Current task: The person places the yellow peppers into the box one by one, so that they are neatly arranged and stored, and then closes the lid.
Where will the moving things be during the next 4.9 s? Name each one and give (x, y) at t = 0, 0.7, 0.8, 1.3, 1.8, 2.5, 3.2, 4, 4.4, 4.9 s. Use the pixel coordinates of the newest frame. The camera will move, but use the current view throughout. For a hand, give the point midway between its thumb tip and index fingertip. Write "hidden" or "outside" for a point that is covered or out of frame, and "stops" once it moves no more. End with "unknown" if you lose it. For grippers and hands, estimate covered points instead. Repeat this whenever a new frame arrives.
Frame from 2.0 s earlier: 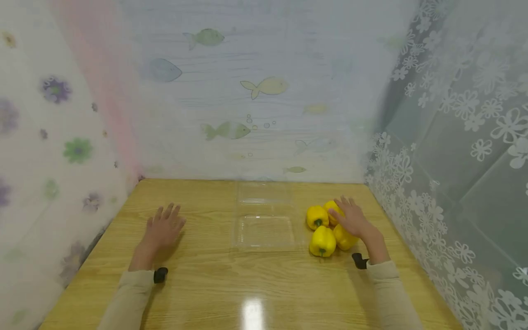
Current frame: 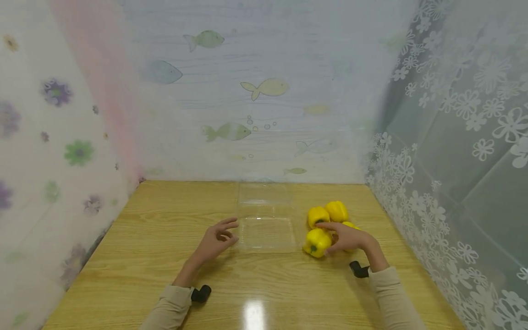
yellow bell pepper: (318, 243) (316, 244) (316, 244) (318, 242) (321, 239) (321, 233) (316, 225) (301, 220) (293, 219) (279, 217)
right hand: (318, 238) (316, 240) (315, 240) (317, 240) (320, 237) (320, 231) (314, 222) (299, 218) (292, 217) (279, 215)

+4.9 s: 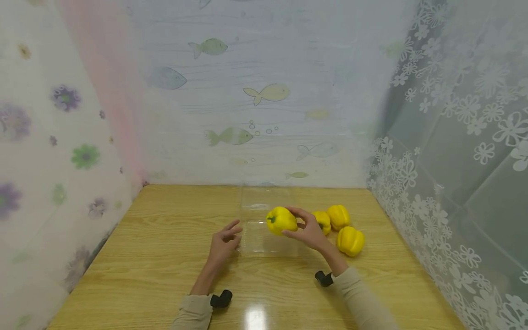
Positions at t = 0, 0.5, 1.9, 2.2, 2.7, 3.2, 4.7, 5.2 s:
yellow bell pepper: (281, 221) (271, 223) (259, 222) stops
right hand: (282, 219) (270, 220) (259, 219) (259, 218) (260, 219) (260, 220) (303, 205) (311, 213)

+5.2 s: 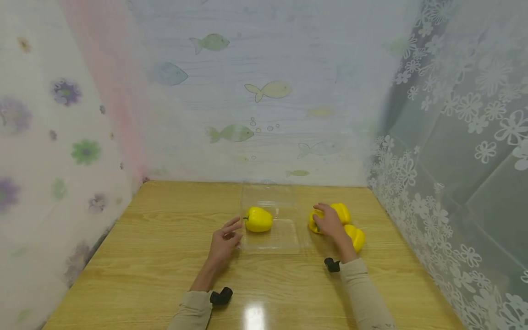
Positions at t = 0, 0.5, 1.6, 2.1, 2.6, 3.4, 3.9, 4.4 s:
yellow bell pepper: (318, 221) (317, 225) (316, 222) (316, 222) (316, 222) (319, 213) (313, 201) (301, 205)
right hand: (311, 211) (316, 218) (312, 218) (313, 217) (311, 216) (316, 205) (314, 200) (301, 203)

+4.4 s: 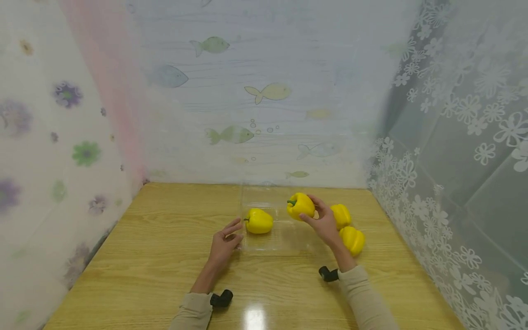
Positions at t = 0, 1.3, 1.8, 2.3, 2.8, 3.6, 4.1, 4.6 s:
yellow bell pepper: (301, 206) (287, 214) (286, 217) (283, 219) stops
right hand: (301, 204) (287, 210) (284, 212) (281, 214) (280, 217) (281, 215) (281, 213) (283, 210)

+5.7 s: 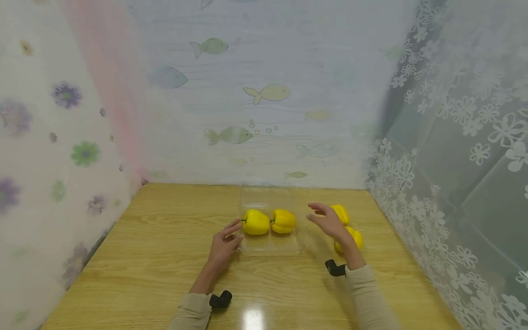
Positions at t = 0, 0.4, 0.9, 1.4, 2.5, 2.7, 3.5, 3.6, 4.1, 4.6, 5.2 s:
yellow bell pepper: (350, 241) (350, 241) (348, 241) (335, 240) (318, 230) stops
right hand: (305, 210) (323, 214) (342, 232) (333, 233) (319, 223) (317, 224) (311, 222) stops

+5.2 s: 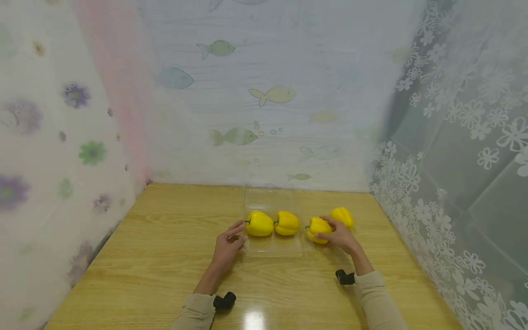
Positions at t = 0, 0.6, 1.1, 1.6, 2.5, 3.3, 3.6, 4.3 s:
yellow bell pepper: (319, 230) (321, 229) (324, 224) (323, 218) (317, 211) (306, 213) (298, 218) (281, 226)
right hand: (315, 225) (317, 223) (319, 219) (319, 215) (316, 209) (305, 212) (297, 216) (280, 224)

